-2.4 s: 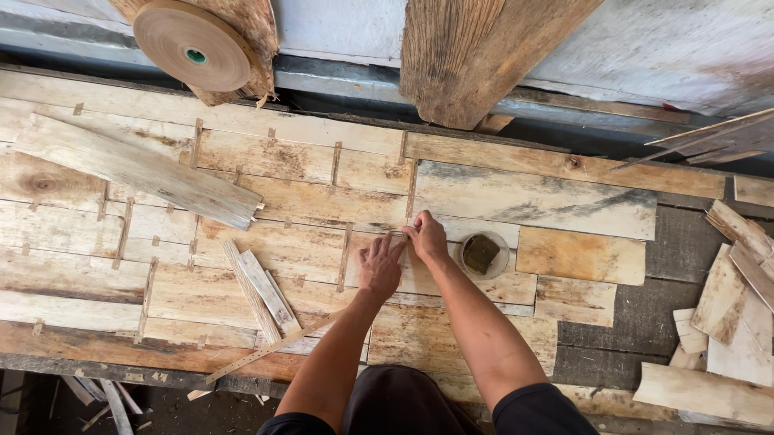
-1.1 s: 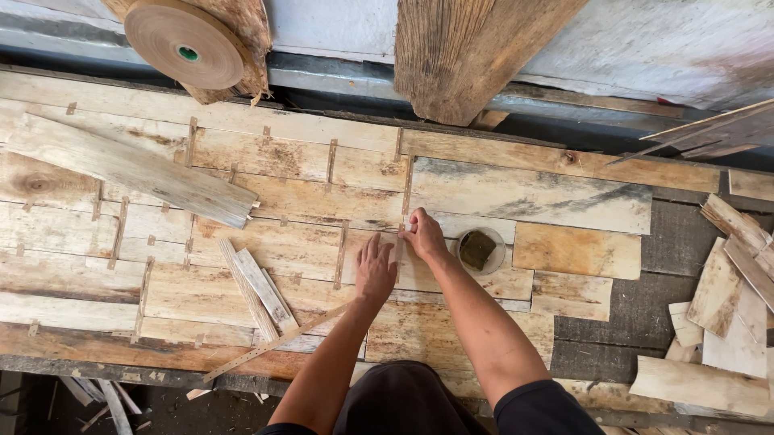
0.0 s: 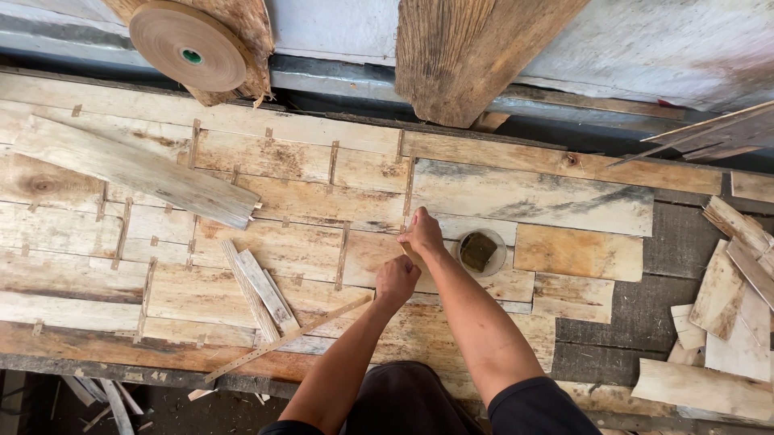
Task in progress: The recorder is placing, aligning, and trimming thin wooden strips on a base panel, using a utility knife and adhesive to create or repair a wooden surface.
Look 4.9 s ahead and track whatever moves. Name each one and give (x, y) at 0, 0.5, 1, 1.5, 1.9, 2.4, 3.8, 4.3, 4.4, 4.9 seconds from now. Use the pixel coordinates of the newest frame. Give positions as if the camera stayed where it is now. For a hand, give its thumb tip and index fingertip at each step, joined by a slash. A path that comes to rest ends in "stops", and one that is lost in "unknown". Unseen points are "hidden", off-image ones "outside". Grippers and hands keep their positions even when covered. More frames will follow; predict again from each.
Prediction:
short strip of brown paper tape: (409, 251) (400, 251) (391, 251) (387, 252) (398, 257) (426, 265) (462, 249) (460, 247) (460, 247) (428, 260)
left hand: (415, 268)/(409, 274) (430, 285)/(422, 285) (386, 268)/(380, 274) (383, 267)/(379, 269) (387, 271)/(387, 270) (414, 273)/(414, 270) (460, 253)/(449, 245) (458, 260)/(450, 248) (458, 263)/(451, 249) (420, 269)/(418, 271)
right hand: (395, 239)/(415, 223) (395, 240)/(415, 223) (397, 227)/(414, 226) (396, 229)/(413, 225) (410, 250)/(414, 234) (438, 262)/(440, 260) (466, 245)/(503, 228) (465, 246)/(493, 243) (465, 245)/(491, 243) (489, 234)/(507, 228)

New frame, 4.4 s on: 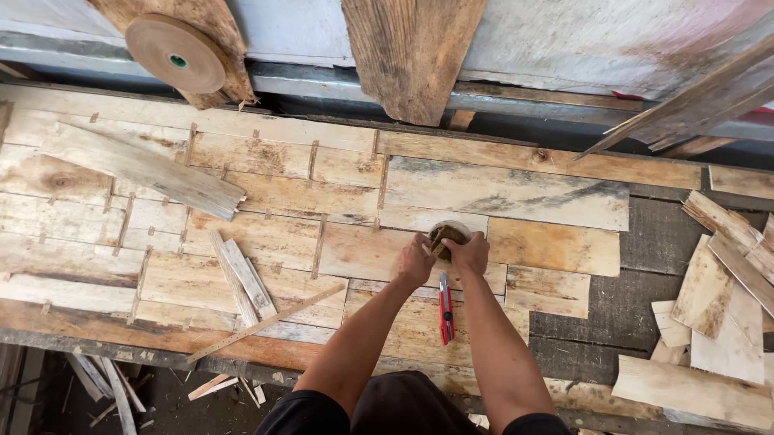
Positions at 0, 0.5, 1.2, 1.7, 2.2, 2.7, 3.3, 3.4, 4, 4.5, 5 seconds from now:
short strip of brown paper tape: (437, 243) (403, 254) (344, 250) (338, 238) (337, 200) (335, 169) (335, 165) (335, 164) (335, 164) stops
left hand: (434, 258)/(427, 244) (394, 263)/(394, 265) (338, 260)/(339, 263) (334, 249)/(333, 253) (336, 214)/(337, 220) (336, 177)/(338, 188) (333, 173)/(336, 184) (331, 172)/(336, 183) (332, 172)/(335, 184) (333, 172)/(336, 183) (341, 172)/(340, 179)
right hand: (441, 241)/(468, 240) (459, 227)/(476, 221) (351, 238)/(356, 236) (344, 227)/(348, 225) (340, 187)/(345, 186) (338, 153)/(345, 152) (338, 149)/(343, 151) (339, 150)/(344, 150) (337, 150)/(347, 147) (337, 154)/(347, 144) (337, 156)/(350, 146)

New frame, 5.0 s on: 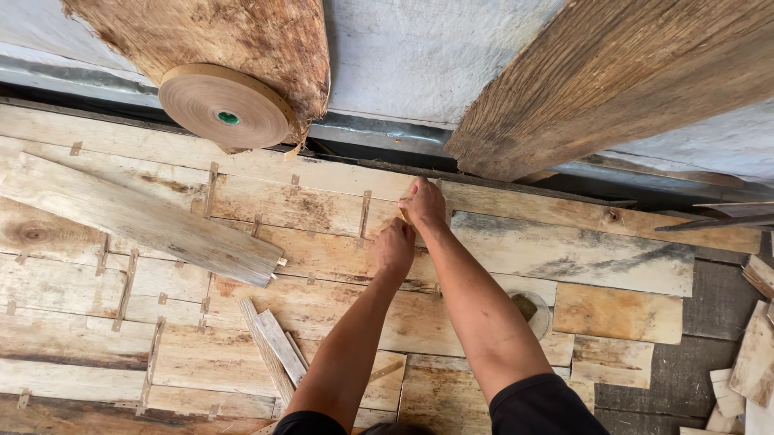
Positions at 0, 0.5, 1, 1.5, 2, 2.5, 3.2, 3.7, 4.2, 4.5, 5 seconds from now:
short strip of brown paper tape: (405, 217) (407, 221) (401, 222) (400, 237) (408, 253) (403, 254) (402, 255) (403, 252) (405, 260) (407, 265) (397, 286)
left hand: (409, 226)/(405, 232) (415, 238)/(409, 237) (404, 245)/(400, 243) (400, 250)/(399, 255) (405, 262)/(404, 270) (405, 258)/(404, 269) (402, 259)/(403, 270) (407, 257)/(400, 265) (434, 281)/(427, 281) (408, 280)/(403, 279) (398, 296)/(394, 292)
right hand: (399, 203)/(416, 193) (402, 199)/(417, 189) (399, 200)/(416, 197) (419, 199)/(420, 193) (413, 234)/(420, 233) (402, 241)/(420, 242) (397, 245)/(420, 239) (395, 246)/(418, 235) (395, 249)/(422, 229) (400, 254)/(422, 238) (402, 240)/(420, 241)

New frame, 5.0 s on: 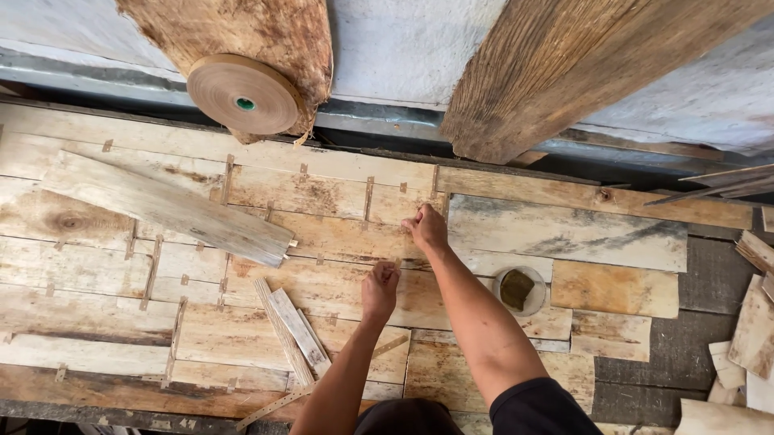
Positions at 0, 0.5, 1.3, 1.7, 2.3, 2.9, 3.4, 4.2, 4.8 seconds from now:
short strip of brown paper tape: (397, 261) (403, 274) (471, 311) (502, 303) (506, 284) (504, 280) (505, 283) (503, 283) (474, 313)
clear plastic cup with sponge: (520, 290) (520, 290) (520, 290) (520, 290) (509, 276) (505, 274) (509, 276) (502, 272) (505, 296)
left hand: (398, 270)/(395, 267) (401, 284)/(399, 286) (466, 315)/(462, 311) (493, 300)/(489, 298) (494, 280)/(496, 270) (490, 282)/(492, 268) (491, 282)/(489, 264) (493, 283)/(495, 273) (460, 318)/(459, 312)
right hand: (402, 220)/(419, 221) (415, 265)/(413, 264) (477, 309)/(478, 309) (512, 302)/(512, 300) (512, 283)/(531, 267) (501, 281)/(517, 270) (500, 280)/(519, 271) (514, 276)/(517, 270) (492, 303)/(490, 298)

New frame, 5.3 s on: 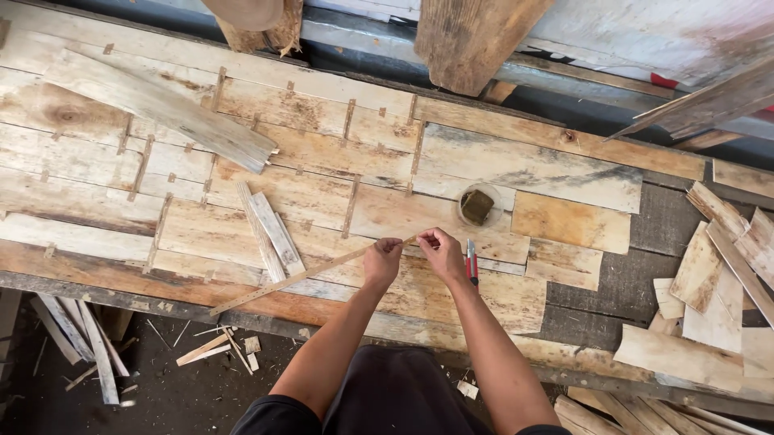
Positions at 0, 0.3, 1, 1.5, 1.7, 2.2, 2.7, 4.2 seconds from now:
short strip of brown paper tape: (410, 240) (394, 242) (387, 231) (385, 216) (385, 211) (383, 201) stops
left hand: (400, 244)/(398, 243) (388, 244)/(387, 244) (384, 238)/(381, 238) (382, 222)/(379, 225) (383, 217)/(379, 220) (385, 201)/(380, 214) (385, 198)/(382, 213) (387, 205)/(382, 211)
right hand: (418, 239)/(420, 237) (402, 236)/(404, 234) (391, 224)/(394, 223) (389, 210)/(392, 208) (390, 205)/(393, 204) (385, 192)/(389, 188) (386, 191)/(391, 188) (381, 199)/(397, 187)

